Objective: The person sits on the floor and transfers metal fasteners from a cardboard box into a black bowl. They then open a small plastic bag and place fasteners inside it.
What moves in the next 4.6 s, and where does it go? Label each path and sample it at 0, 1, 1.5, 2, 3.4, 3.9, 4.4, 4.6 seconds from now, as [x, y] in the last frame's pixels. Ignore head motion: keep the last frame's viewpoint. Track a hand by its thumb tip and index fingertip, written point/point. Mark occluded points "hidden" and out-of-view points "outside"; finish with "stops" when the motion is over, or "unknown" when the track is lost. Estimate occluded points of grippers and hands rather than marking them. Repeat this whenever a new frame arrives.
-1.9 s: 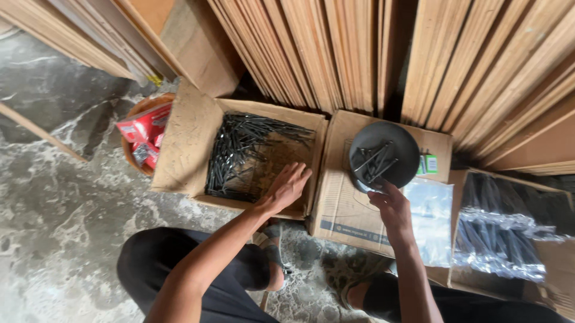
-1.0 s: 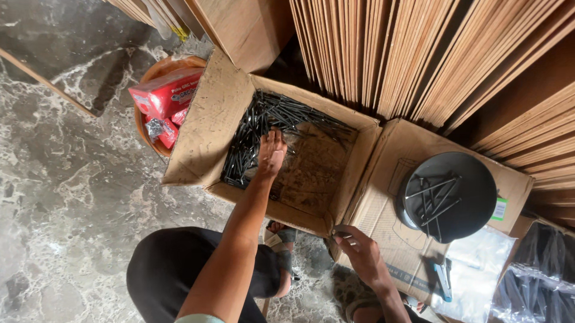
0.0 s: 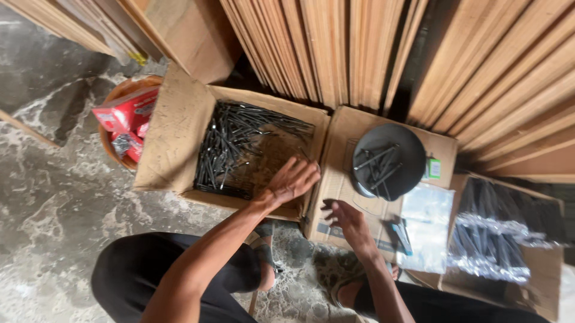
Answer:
left hand: [314, 175]/[313, 176] [256, 186]/[257, 180] [238, 154]/[237, 146] [278, 153]/[284, 146] [276, 185]/[282, 180] [251, 159]/[251, 153] [253, 159]/[253, 159] [252, 158]/[257, 150]
right hand: [334, 204]/[326, 201] [347, 211]/[347, 200] [310, 216]/[308, 210] [319, 211]/[317, 205] [372, 200]/[376, 189] [310, 210]/[308, 201] [310, 206]/[308, 201] [313, 207]/[311, 201]

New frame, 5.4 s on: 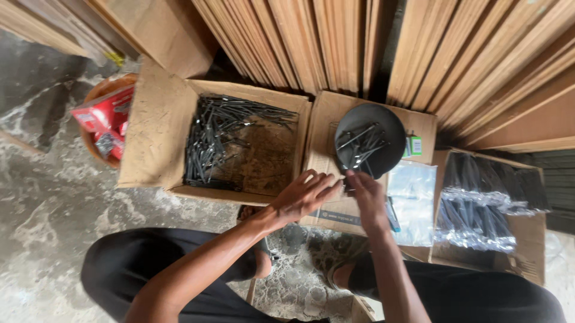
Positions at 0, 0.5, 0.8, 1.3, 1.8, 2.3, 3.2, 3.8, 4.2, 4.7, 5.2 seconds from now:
long dark metal nail: [346, 178] [355, 157] hidden hidden hidden hidden hidden hidden hidden hidden hidden
long dark metal nail: hidden hidden hidden [225, 155] [274, 142] [342, 165] hidden hidden hidden hidden hidden
long dark metal nail: hidden hidden hidden hidden hidden hidden hidden [231, 146] [248, 120] [330, 162] [349, 171]
left hand: [326, 190]/[336, 185] [241, 170]/[240, 161] [230, 172]/[228, 172] [232, 160]/[227, 158] [279, 148]/[278, 154] [321, 178]/[319, 168] [237, 157]/[222, 152] [237, 147]/[230, 147] [253, 133]/[252, 122] [321, 163]/[330, 163] [297, 156]/[295, 140]
right hand: [349, 171]/[344, 174] [346, 168]/[352, 156] [293, 187]/[290, 178] [277, 195]/[275, 190] [303, 186]/[301, 178] [345, 168]/[346, 164] [297, 185]/[296, 179] [299, 186]/[297, 181] [308, 188]/[307, 177] [315, 188]/[323, 166] [345, 179]/[348, 171]

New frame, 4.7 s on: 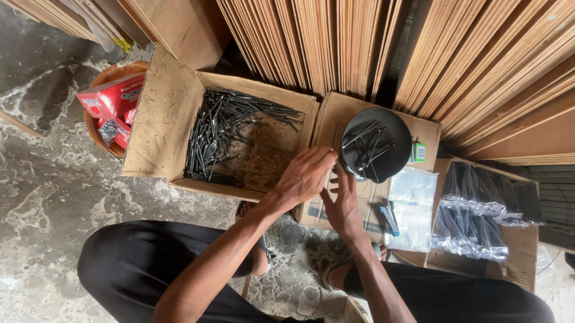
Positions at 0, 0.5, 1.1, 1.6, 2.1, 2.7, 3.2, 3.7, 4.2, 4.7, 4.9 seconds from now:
long dark metal nail: [337, 161] [353, 171] [365, 168] [357, 163] hidden hidden hidden hidden hidden hidden hidden
long dark metal nail: hidden hidden hidden hidden [249, 140] [330, 160] [372, 170] hidden hidden hidden hidden
long dark metal nail: hidden hidden hidden hidden hidden hidden hidden hidden [238, 127] [270, 123] [317, 148]
left hand: [329, 161]/[337, 161] [304, 153]/[302, 137] [256, 168]/[254, 156] [244, 151]/[241, 140] [256, 148]/[254, 147] [340, 142]/[334, 140] [278, 165]/[276, 159] [243, 159]/[241, 150] [235, 132]/[236, 132] [272, 121]/[270, 120] [318, 138]/[317, 138]
right hand: [320, 186]/[329, 164] [349, 179]/[353, 171] [364, 174]/[367, 167] [351, 170]/[354, 164] [300, 190]/[298, 179] [327, 188]/[324, 180] [368, 181]/[373, 169] [314, 183]/[312, 172] [308, 184]/[306, 176] [318, 190]/[315, 179] [320, 191]/[322, 182]

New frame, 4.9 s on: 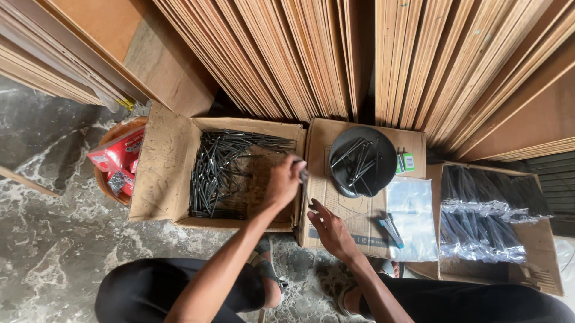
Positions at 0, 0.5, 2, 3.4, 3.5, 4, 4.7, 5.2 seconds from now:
long dark metal nail: [303, 174] [341, 193] hidden hidden hidden hidden hidden hidden
long dark metal nail: hidden hidden hidden hidden hidden hidden [276, 168] [338, 193]
left hand: [301, 164]/[301, 165] [303, 178]/[302, 174] [250, 164]/[255, 169] [295, 189]/[295, 195] [280, 189]/[279, 196] [254, 187]/[252, 176] [280, 175]/[280, 178] [337, 201]/[337, 203]
right hand: [310, 214]/[312, 205] [339, 207]/[340, 198] [293, 210]/[290, 209] [340, 201]/[343, 191] [331, 206]/[332, 197] [299, 210]/[296, 204] [302, 201]/[301, 195] [341, 194]/[340, 190]

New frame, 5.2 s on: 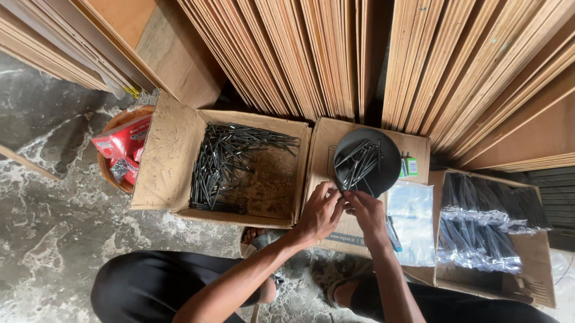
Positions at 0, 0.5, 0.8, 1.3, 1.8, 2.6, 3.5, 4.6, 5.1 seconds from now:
left hand: [340, 200]/[340, 201] [294, 187]/[293, 189] [264, 178]/[262, 178] [242, 154]/[240, 150] [278, 167]/[283, 159] [300, 185]/[298, 186] [255, 173]/[258, 165] [277, 183]/[274, 172] [327, 182]/[324, 169]
right hand: [345, 193]/[344, 189] [338, 203]/[341, 195] [313, 208]/[311, 199] [296, 200]/[295, 195] [293, 192]/[292, 183] [345, 196]/[355, 186] [297, 209]/[294, 204] [305, 214]/[304, 207] [332, 219]/[328, 214]

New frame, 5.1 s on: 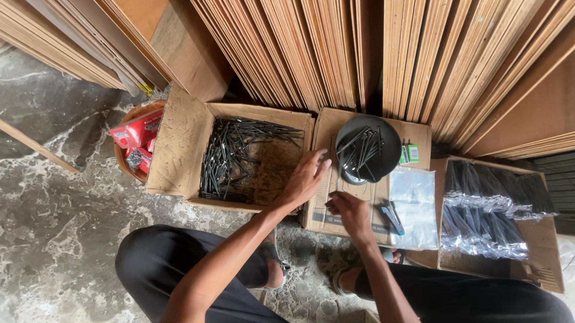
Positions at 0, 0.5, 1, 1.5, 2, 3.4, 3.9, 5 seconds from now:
left hand: [328, 162]/[325, 152] [297, 172]/[299, 167] [281, 161]/[280, 153] [277, 139]/[278, 134] [276, 152]/[276, 148] [284, 182]/[291, 174] [261, 187]/[263, 179] [292, 151]/[289, 151]
right hand: [333, 199]/[330, 195] [340, 194]/[340, 184] [311, 183]/[308, 175] [309, 182]/[306, 179] [314, 186]/[311, 181] [350, 207]/[346, 197] [315, 203]/[313, 197] [308, 186]/[312, 171]

